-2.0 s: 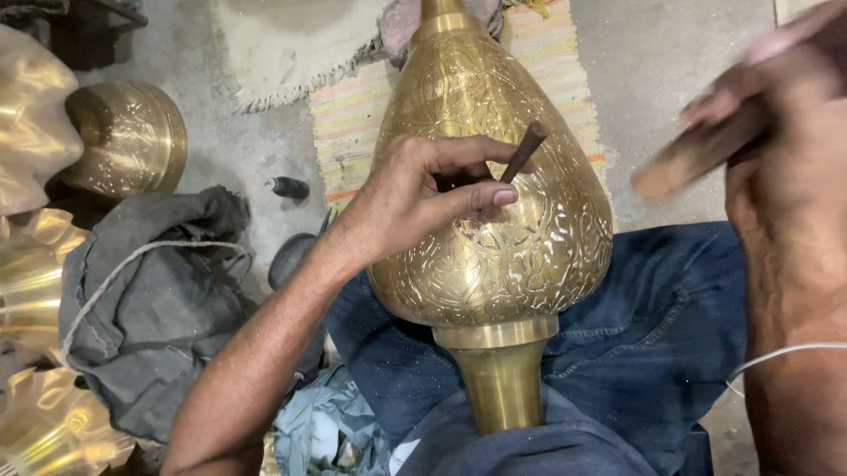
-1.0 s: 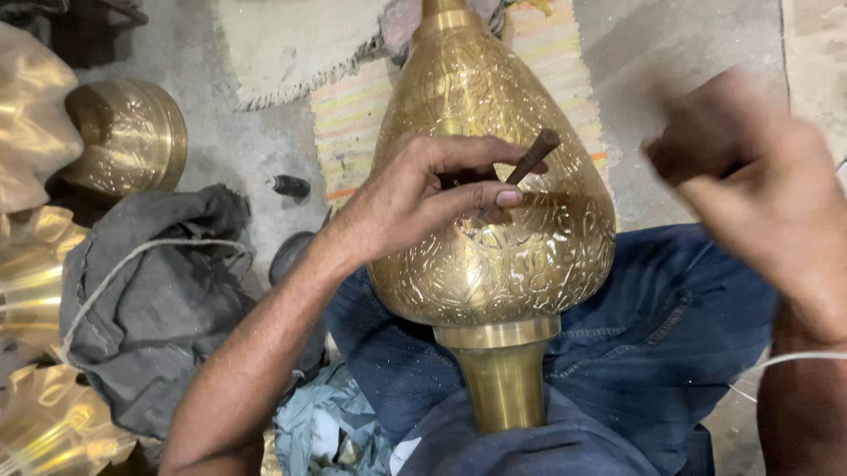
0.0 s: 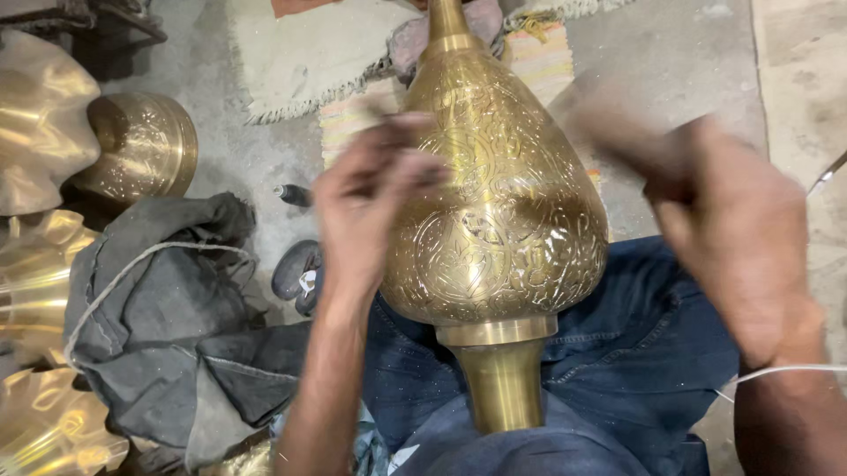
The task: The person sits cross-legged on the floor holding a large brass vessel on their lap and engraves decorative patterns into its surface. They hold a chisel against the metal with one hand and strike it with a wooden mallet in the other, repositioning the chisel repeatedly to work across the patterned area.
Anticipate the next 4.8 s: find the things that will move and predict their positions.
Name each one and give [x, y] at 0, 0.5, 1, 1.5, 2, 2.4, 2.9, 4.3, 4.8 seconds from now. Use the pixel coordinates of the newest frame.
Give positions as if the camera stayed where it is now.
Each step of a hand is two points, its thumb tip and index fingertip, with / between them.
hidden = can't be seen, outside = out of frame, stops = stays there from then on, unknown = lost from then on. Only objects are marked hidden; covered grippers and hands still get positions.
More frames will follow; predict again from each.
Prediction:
small dark metal chisel: [397, 143] [324, 244] [358, 227] [358, 214] [412, 192] [484, 154] [478, 159] stops
wooden stick mallet: [642, 145] [658, 173] [628, 222] [647, 243] [643, 183] [596, 132] outside outside outside
left hand: [414, 158]/[418, 127] [333, 244]/[329, 227] [362, 225]/[363, 229] [363, 215]/[360, 219] [435, 198]/[422, 183] [497, 175]/[484, 151] [493, 176]/[477, 164] stops
right hand: [660, 193]/[686, 157] [631, 207]/[659, 181] [591, 238]/[605, 213] [614, 243]/[612, 211] [610, 221]/[630, 194] [614, 167]/[613, 129] [606, 21]/outside [575, 36]/[587, 12] [569, 51]/[572, 24]

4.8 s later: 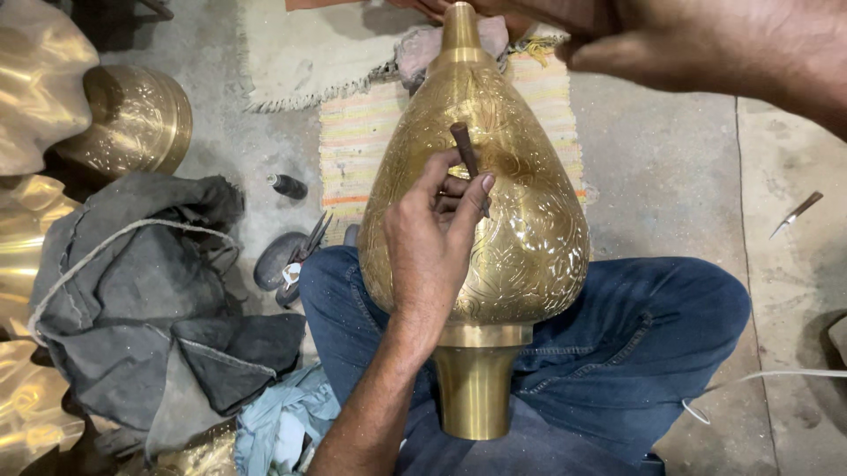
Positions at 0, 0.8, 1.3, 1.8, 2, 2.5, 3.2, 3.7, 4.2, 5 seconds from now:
wooden stick mallet: [549, 11] [555, 74] [542, 75] [539, 43] [545, 75] [540, 53] [541, 59] [558, 29] [536, 76] [535, 59]
right hand: [568, 76]/[573, 51] [584, 67]/[605, 60] [574, 84]/[566, 56] [568, 67]/[575, 57] [585, 73]/[591, 59] [576, 81]/[549, 50] [584, 88]/[579, 68] [577, 54]/[593, 56] [582, 87]/[577, 60] [581, 91]/[593, 74]

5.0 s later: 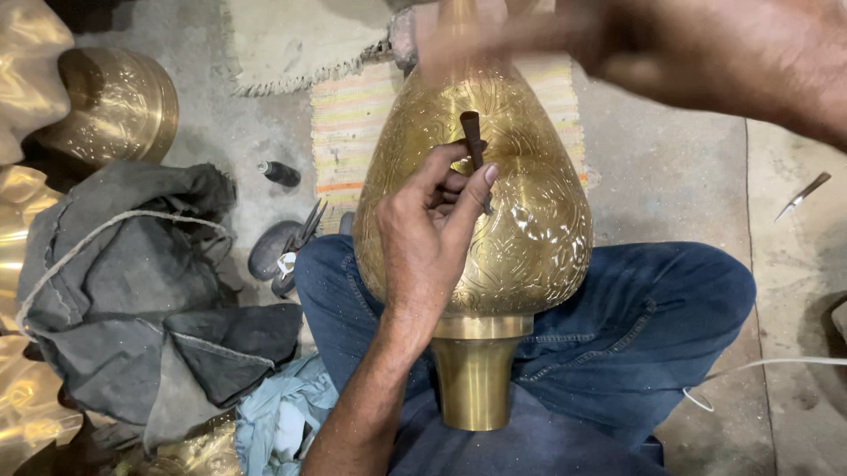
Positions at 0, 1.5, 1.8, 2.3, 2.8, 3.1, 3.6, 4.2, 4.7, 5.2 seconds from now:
small dark metal chisel: [478, 161] [489, 166] [488, 165] [493, 163] stops
wooden stick mallet: [536, 34] [629, 77] [621, 67] [639, 78] [604, 69] [597, 105] [630, 55] [684, 13] [615, 54] [625, 46]
left hand: [486, 175]/[476, 160] [499, 181]/[484, 149] [496, 182]/[484, 147] [499, 180]/[486, 148] [508, 174]/[492, 139] [505, 181]/[492, 147] [502, 181]/[489, 148] [499, 192]/[493, 162] stops
right hand: [585, 69]/[598, 51] [577, 89]/[584, 83] [576, 95]/[586, 84] [587, 63]/[590, 62] [623, 111]/[621, 86] [639, 96]/[638, 93] [647, 99]/[648, 72] [635, 61]/[656, 29] [606, 106]/[614, 72] [617, 94]/[632, 55]

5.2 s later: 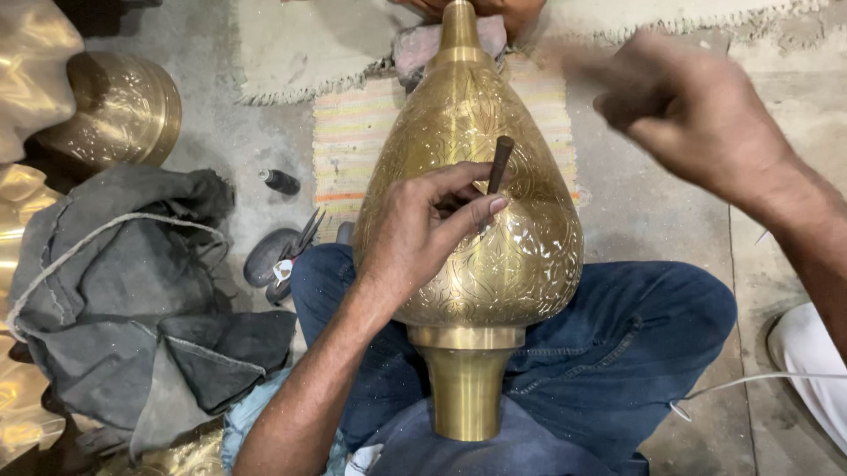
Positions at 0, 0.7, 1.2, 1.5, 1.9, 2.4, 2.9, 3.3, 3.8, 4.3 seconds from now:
wooden stick mallet: [615, 77] [585, 127] [583, 121] [594, 105] [685, 64] [594, 129] [592, 134] [670, 97] [672, 105] [577, 187]
right hand: [608, 121]/[621, 86] [605, 149]/[601, 117] [608, 137]/[607, 108] [606, 142]/[602, 105] [628, 66]/[638, 79] [605, 136]/[619, 112] [610, 144]/[609, 120] [613, 142]/[624, 131] [619, 167]/[639, 158] [598, 212]/[598, 178]

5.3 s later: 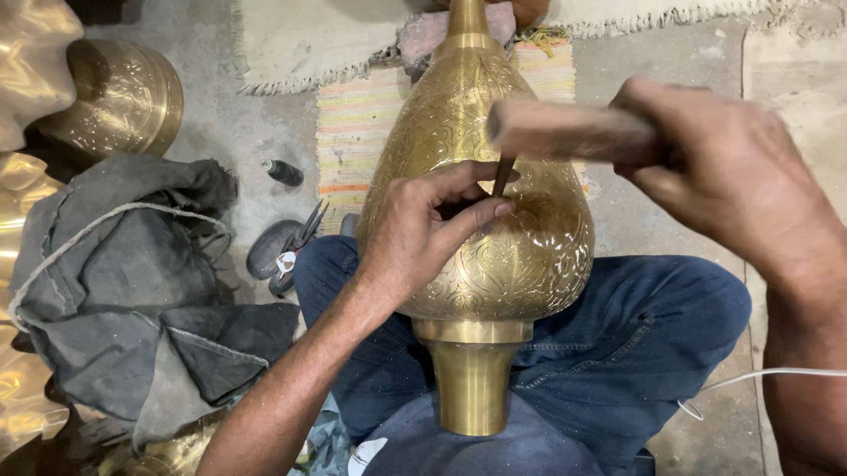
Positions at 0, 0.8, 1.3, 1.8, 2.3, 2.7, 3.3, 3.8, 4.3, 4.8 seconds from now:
wooden stick mallet: [596, 135] [637, 110] [586, 129] [583, 128] [592, 124] [630, 78] [622, 77] [625, 82] [634, 81] [679, 84]
right hand: [620, 158]/[641, 125] [607, 149]/[623, 103] [618, 152]/[621, 123] [622, 153]/[618, 115] [616, 149]/[628, 119] [618, 140]/[634, 111] [610, 125]/[620, 88] [618, 125]/[628, 82] [594, 137]/[603, 126] [609, 151]/[627, 128]

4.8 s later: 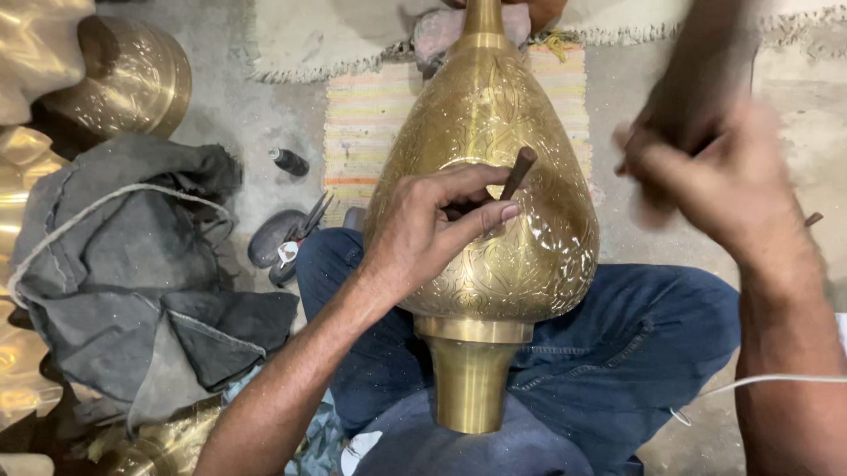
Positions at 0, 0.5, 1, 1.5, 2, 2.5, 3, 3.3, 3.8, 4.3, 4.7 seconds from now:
small dark metal chisel: [510, 189] [511, 191] [512, 192] [514, 193] [515, 198] [516, 202] [513, 205] [514, 205] [477, 165] [486, 167] [486, 162]
wooden stick mallet: [692, 95] [718, 96] [706, 99] [712, 104] [708, 126] [653, 157] [639, 169] [741, 144] [607, 134] [570, 119] [565, 129]
left hand: [508, 217]/[506, 184] [510, 216]/[512, 185] [509, 219]/[511, 189] [509, 218]/[515, 192] [514, 221]/[521, 193] [508, 221]/[520, 194] [505, 223]/[519, 199] [503, 226]/[517, 199] [490, 186]/[481, 160] [499, 189]/[486, 154] [498, 184]/[491, 154]
right hand: [618, 158]/[638, 136] [644, 171]/[659, 152] [630, 173]/[639, 156] [636, 166]/[647, 150] [650, 166]/[652, 146] [636, 183]/[652, 160] [636, 193]/[649, 171] [653, 179]/[671, 178] [626, 168]/[642, 134] [589, 148]/[589, 120] [590, 143]/[583, 119]

